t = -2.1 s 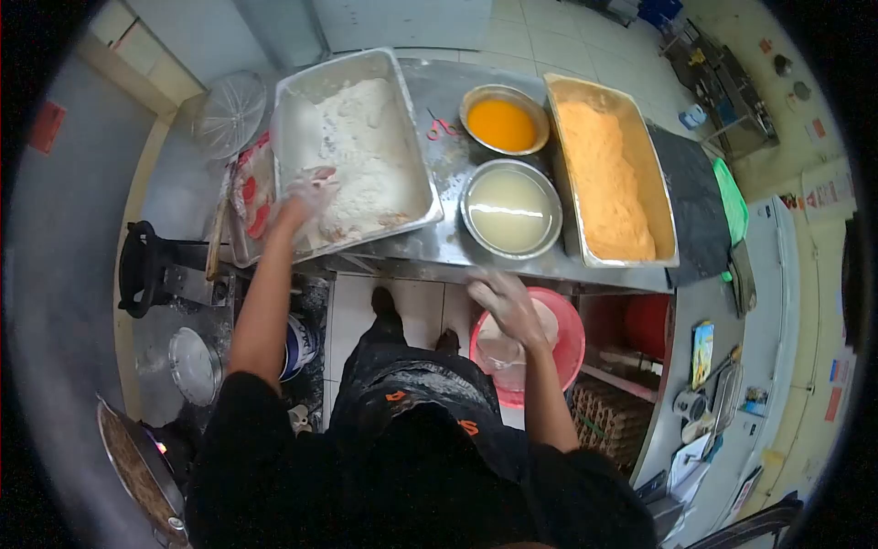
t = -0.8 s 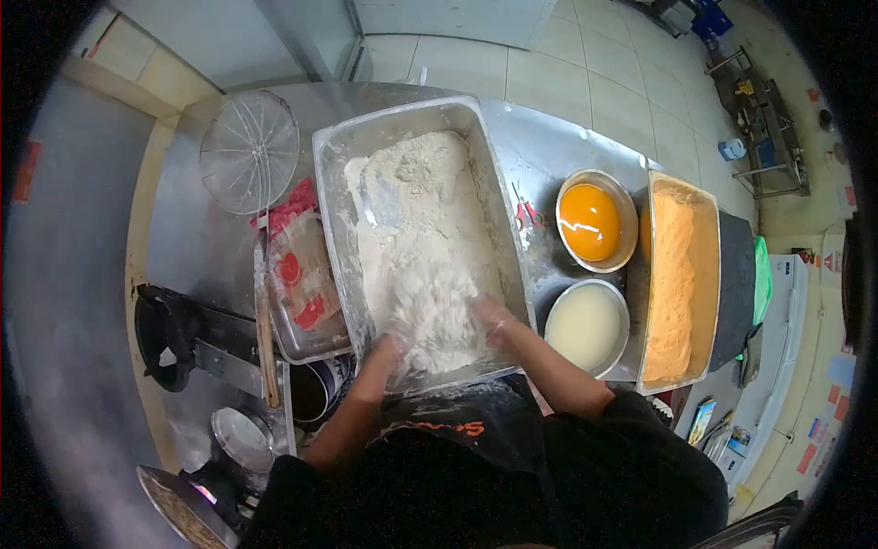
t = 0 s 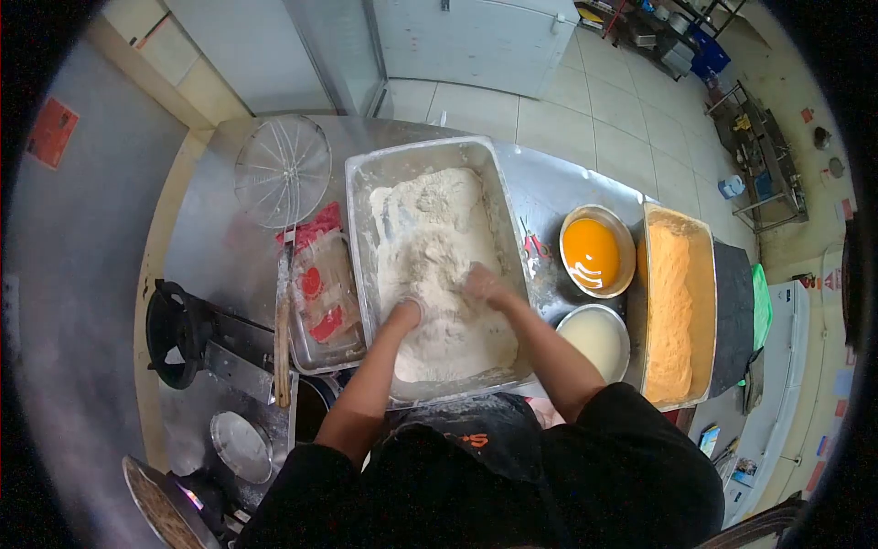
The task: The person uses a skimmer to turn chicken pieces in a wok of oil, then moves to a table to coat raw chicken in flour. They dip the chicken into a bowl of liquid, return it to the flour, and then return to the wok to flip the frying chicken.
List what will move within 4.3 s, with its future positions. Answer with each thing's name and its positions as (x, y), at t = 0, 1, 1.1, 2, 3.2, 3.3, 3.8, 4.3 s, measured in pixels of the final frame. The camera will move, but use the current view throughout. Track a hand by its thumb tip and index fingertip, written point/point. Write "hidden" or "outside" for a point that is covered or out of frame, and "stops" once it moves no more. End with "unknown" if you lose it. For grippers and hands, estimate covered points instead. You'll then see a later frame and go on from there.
flour-coated chicken pieces: (439, 269) (447, 313) (449, 321) (441, 288) (451, 324) (453, 323) (448, 322) (447, 305)
left hand: (428, 309)/(422, 297) (429, 351)/(424, 334) (431, 350)/(424, 331) (429, 302)/(421, 274) (446, 309)/(442, 290) (434, 321)/(431, 301) (421, 344)/(420, 329) (425, 325)/(424, 314)
right hand: (469, 295)/(462, 285) (464, 334)/(475, 325) (465, 350)/(475, 334) (455, 302)/(466, 281) (482, 320)/(476, 314) (480, 318)/(477, 315) (484, 337)/(490, 334) (470, 321)/(470, 312)

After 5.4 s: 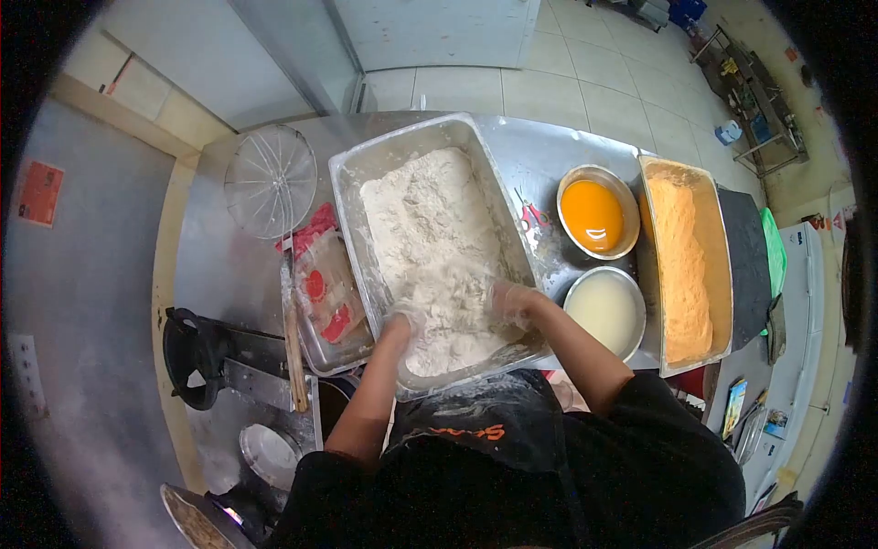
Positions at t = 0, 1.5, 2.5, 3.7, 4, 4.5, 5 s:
flour-coated chicken pieces: (450, 299) (450, 286) (450, 291) (450, 289) (457, 324) (447, 277) (449, 291)
left hand: (426, 316)/(425, 316) (435, 283)/(427, 274) (442, 319)/(424, 310) (429, 308)/(426, 299) (442, 315)/(438, 306) (433, 309)/(424, 294) (435, 315)/(422, 299)
right hand: (491, 312)/(494, 307) (477, 288)/(477, 285) (478, 308)/(479, 301) (492, 305)/(492, 304) (483, 321)/(483, 312) (475, 291)/(478, 285) (460, 304)/(461, 289)

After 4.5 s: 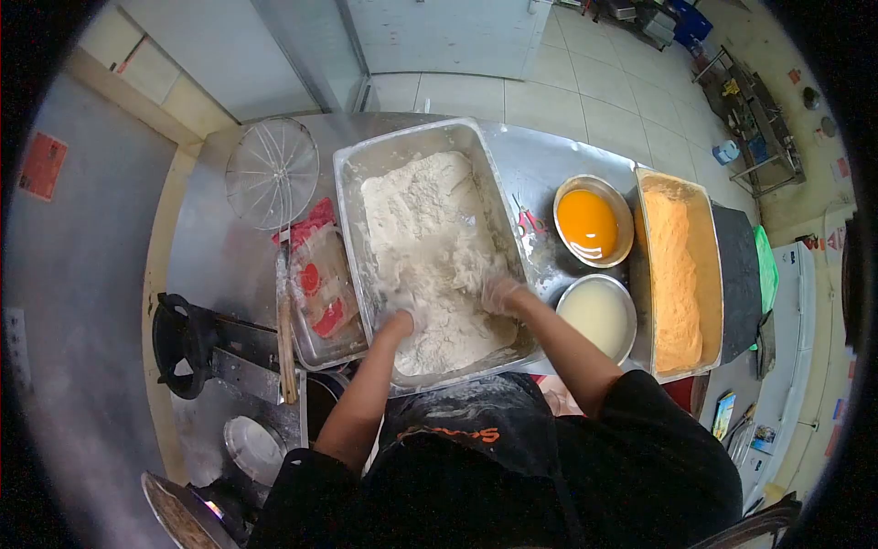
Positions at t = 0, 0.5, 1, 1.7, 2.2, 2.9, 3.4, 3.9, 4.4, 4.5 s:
flour-coated chicken pieces: (442, 277) (444, 290) (443, 270) (434, 285) (440, 259) (443, 310) (445, 295) (438, 268) (450, 323) (442, 296)
left hand: (427, 308)/(419, 293) (428, 314)/(417, 298) (434, 288)/(422, 277) (422, 309)/(421, 296) (431, 275)/(422, 248) (427, 334)/(423, 324) (427, 322)/(417, 305) (427, 289)/(417, 272) (432, 335)/(425, 326) (427, 342)/(421, 333)
right hand: (470, 292)/(472, 286) (456, 301)/(456, 287) (450, 295)/(461, 292) (457, 288)/(455, 279) (453, 269)/(458, 250) (468, 319)/(473, 316) (454, 299)/(456, 280) (447, 285)/(456, 274) (468, 322)/(465, 310) (471, 310)/(475, 300)

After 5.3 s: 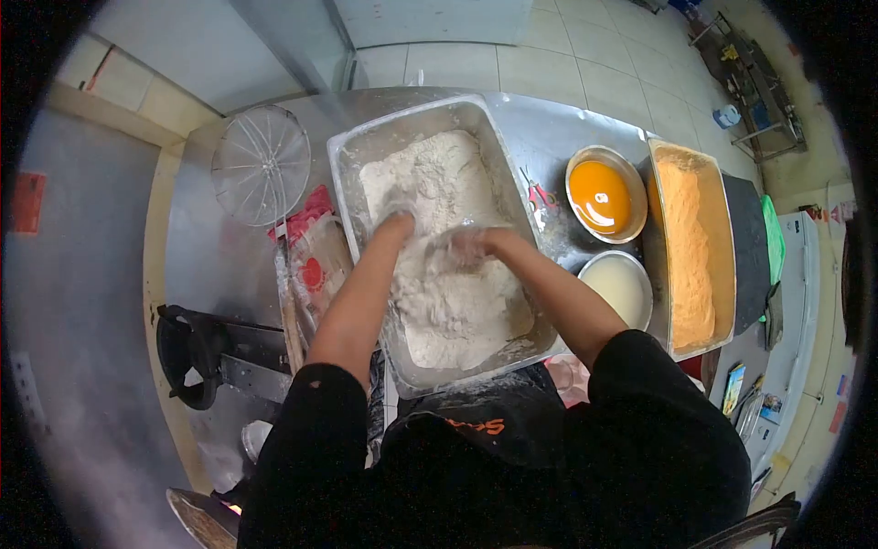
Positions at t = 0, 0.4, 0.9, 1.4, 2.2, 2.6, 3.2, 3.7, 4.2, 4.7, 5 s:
flour-coated chicken pieces: (434, 266) (454, 311) (456, 285) (463, 314) (453, 287) (460, 314) (450, 282) (438, 250) (453, 296) (457, 312) (443, 270)
left hand: (416, 217)/(410, 201) (434, 308)/(426, 295) (439, 306)/(431, 303) (451, 327)/(436, 306) (438, 277)/(427, 263) (448, 310)/(436, 293) (424, 277)/(409, 259) (419, 213)/(410, 194) (433, 278)/(425, 266) (439, 305)/(425, 291) (443, 315)/(422, 288)
right hand: (449, 255)/(441, 244) (476, 292)/(482, 280) (479, 298)/(480, 281) (487, 321)/(488, 311) (468, 273)/(475, 260) (469, 298)/(480, 279) (476, 255)/(487, 249) (448, 225)/(463, 209) (457, 280)/(474, 270) (475, 282)/(483, 282) (464, 224)/(474, 217)

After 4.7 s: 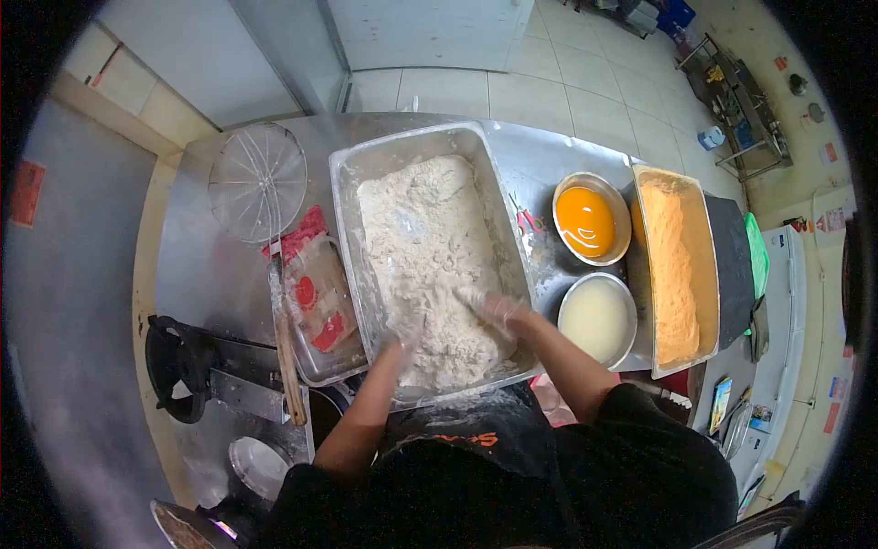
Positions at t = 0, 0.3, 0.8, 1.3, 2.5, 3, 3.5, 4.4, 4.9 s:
flour-coated chicken pieces: (447, 332) (434, 292) (435, 291) (450, 322) (442, 320) (437, 289) (447, 312) (447, 366) hidden
left hand: (430, 326)/(416, 312) (433, 336)/(412, 309) (438, 324)/(405, 299) (448, 350)/(426, 326) (429, 304)/(415, 292) (432, 319)/(420, 315) (432, 345)/(428, 345) (465, 424)/(444, 393) outside
right hand: (465, 303)/(472, 303) (455, 248)/(464, 241) (463, 260)/(471, 246) (456, 332)/(475, 312) (450, 289)/(462, 286) (471, 282)/(476, 280) (486, 317)/(489, 315) (480, 287)/(473, 263) (366, 524)/(357, 519)

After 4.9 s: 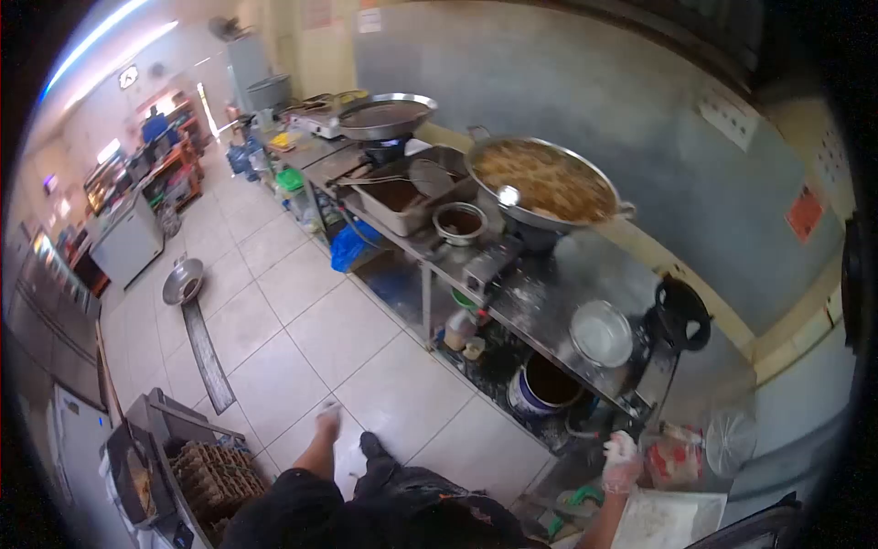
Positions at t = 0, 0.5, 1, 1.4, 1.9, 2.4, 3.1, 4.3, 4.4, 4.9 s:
round fine-mesh skimmer with metal handle: (420, 178) (420, 178) (420, 178) (420, 178) (420, 180) (413, 169) (423, 161) (528, 171) (538, 171) (538, 167)
left hand: (336, 405)/(338, 406) (259, 441)/(267, 447) (228, 364)/(232, 371) (230, 315)/(232, 321) (226, 255)/(229, 259) (261, 241)/(263, 244) (299, 251)/(302, 255) (356, 269)/(354, 273) (357, 275)/(357, 279) (366, 268)/(366, 273)
right hand: (615, 444)/(617, 438) (443, 441)/(446, 439) (333, 228)/(333, 232) (342, 171)/(354, 179) (364, 187)/(369, 189) (360, 189)/(370, 176) (371, 202)/(385, 189) (519, 204)/(528, 198) (534, 224)/(542, 211) (549, 206)/(554, 188)

